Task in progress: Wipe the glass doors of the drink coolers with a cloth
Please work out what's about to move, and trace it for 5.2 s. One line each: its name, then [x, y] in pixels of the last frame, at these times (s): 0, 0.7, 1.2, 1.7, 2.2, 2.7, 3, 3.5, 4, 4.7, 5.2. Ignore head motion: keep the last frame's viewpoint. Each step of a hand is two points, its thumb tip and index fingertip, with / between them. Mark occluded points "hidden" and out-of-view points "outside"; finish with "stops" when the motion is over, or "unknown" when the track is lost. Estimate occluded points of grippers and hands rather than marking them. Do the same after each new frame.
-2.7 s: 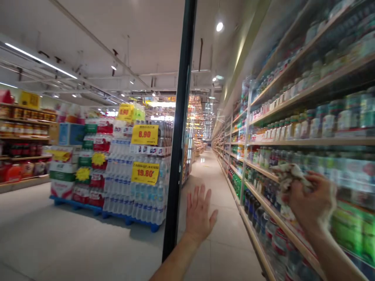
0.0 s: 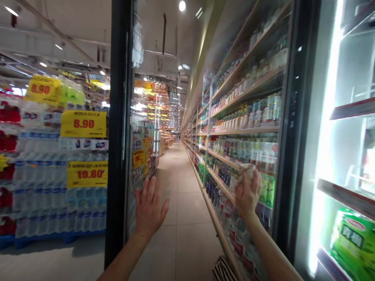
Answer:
crumpled off-white cloth: [247, 173] [219, 160] [216, 148] [234, 134] [246, 129] [223, 111] [191, 121] [246, 114] [214, 144] [210, 144] [199, 152]
right hand: [239, 184]/[240, 172] [225, 171]/[222, 159] [226, 157]/[222, 145] [226, 147]/[224, 135] [235, 140]/[236, 127] [212, 125]/[211, 111] [197, 132]/[190, 122] [232, 126]/[235, 113] [216, 158]/[214, 146] [205, 168]/[201, 156] [200, 168]/[195, 158]

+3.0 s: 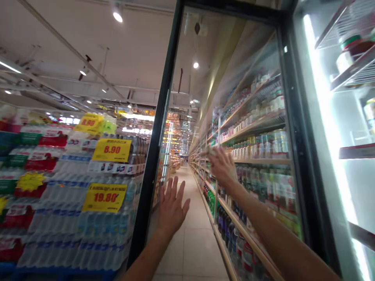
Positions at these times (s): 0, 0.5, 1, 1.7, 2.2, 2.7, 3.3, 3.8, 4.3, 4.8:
crumpled off-white cloth: [210, 155] [257, 150] [230, 176] [227, 176] [217, 183] [187, 217] [208, 219] [223, 209] [263, 220] [240, 233]
left hand: [185, 197]/[184, 181] [188, 200]/[185, 183] [187, 197]/[185, 182] [187, 201]/[185, 185] [183, 217]/[183, 199] [173, 246]/[179, 226] [171, 250]/[177, 230] [181, 248]/[179, 227] [194, 258]/[196, 238] [195, 255]/[197, 235]
right hand: [215, 165]/[209, 156] [246, 160]/[247, 149] [233, 190]/[231, 178] [223, 199]/[219, 187] [218, 199]/[214, 188] [195, 220]/[186, 212] [216, 227]/[209, 221] [223, 230]/[217, 221] [253, 237]/[256, 222] [249, 240]/[248, 224]

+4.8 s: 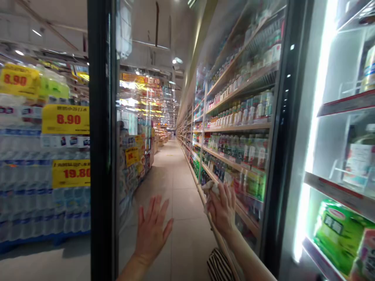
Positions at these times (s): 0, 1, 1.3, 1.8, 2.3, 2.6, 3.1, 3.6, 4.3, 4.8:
crumpled off-white cloth: [213, 191] [215, 184] [222, 178] [220, 174] [192, 186] [207, 170] [211, 168] [232, 158] [213, 158] [221, 154]
left hand: [169, 215]/[169, 199] [172, 217]/[169, 200] [170, 218]/[168, 200] [167, 218]/[169, 201] [164, 183]/[161, 166] [166, 179]/[162, 163] stops
right hand: [221, 196]/[221, 184] [211, 196]/[215, 183] [210, 192]/[214, 179] [219, 187]/[222, 174] [201, 191]/[197, 180] [210, 181]/[210, 169] [215, 177]/[213, 165] [221, 173]/[222, 160] [205, 173]/[204, 161] [211, 170]/[212, 157]

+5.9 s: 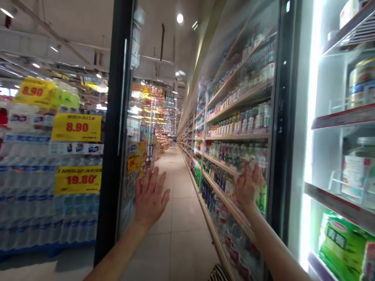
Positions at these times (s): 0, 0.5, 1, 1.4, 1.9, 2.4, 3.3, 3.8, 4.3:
crumpled off-white cloth: [250, 165] [254, 161] [203, 166] [194, 177] [200, 153] [203, 155] [224, 143] [255, 146] [246, 149]
left hand: [167, 189]/[166, 172] [168, 189]/[166, 172] [166, 189]/[166, 173] [166, 189]/[165, 173] [166, 189]/[165, 173] [165, 189]/[166, 173] [171, 157]/[169, 142] [171, 159]/[169, 142] [171, 162]/[169, 144]
right hand: [240, 178]/[241, 167] [241, 171]/[243, 160] [211, 175]/[207, 164] [201, 183]/[196, 174] [199, 164]/[198, 150] [209, 163]/[208, 150] [220, 154]/[220, 141] [245, 153]/[251, 143] [239, 158]/[245, 146]

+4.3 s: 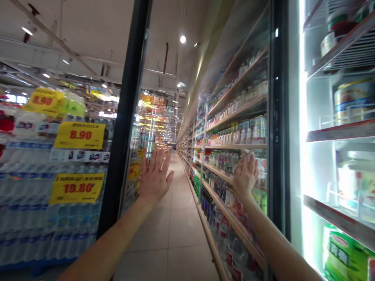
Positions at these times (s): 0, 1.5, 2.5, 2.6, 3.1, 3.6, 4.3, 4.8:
crumpled off-white cloth: [244, 159] [201, 155] [183, 190] [194, 168] [194, 130] [211, 132] [225, 136] [203, 163]
left hand: [172, 171]/[171, 154] [167, 180]/[167, 164] [167, 183]/[167, 167] [167, 184]/[166, 168] [165, 185]/[166, 169] [163, 187]/[165, 170] [169, 164]/[168, 147] [169, 169]/[167, 150]
right hand: [239, 167]/[243, 156] [198, 176]/[194, 165] [192, 190]/[185, 182] [195, 180]/[190, 171] [188, 149]/[184, 139] [209, 145]/[207, 132] [218, 151]/[219, 138] [210, 171]/[206, 158]

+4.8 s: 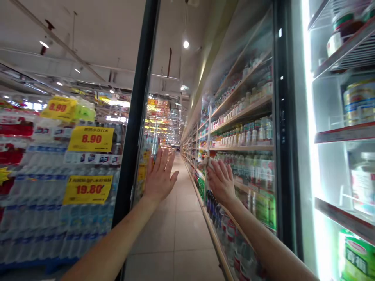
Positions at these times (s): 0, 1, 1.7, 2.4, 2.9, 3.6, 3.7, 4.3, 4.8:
crumpled off-white cloth: [210, 165] [236, 176] [214, 176] [170, 140] [176, 186] [193, 218] [199, 206] [222, 212] [245, 207]
left hand: [176, 170]/[175, 153] [174, 194]/[172, 177] [172, 198]/[172, 181] [134, 221]/[136, 202] [144, 239]/[147, 217] [174, 234]/[176, 215] [176, 229]/[176, 210] [177, 226]/[177, 207] [177, 225]/[177, 207]
right hand: [216, 172]/[212, 159] [226, 190]/[228, 176] [209, 189]/[207, 177] [168, 166]/[161, 156] [176, 209]/[171, 200] [196, 233]/[190, 223] [198, 227]/[195, 215] [218, 226]/[219, 211] [234, 219]/[239, 206]

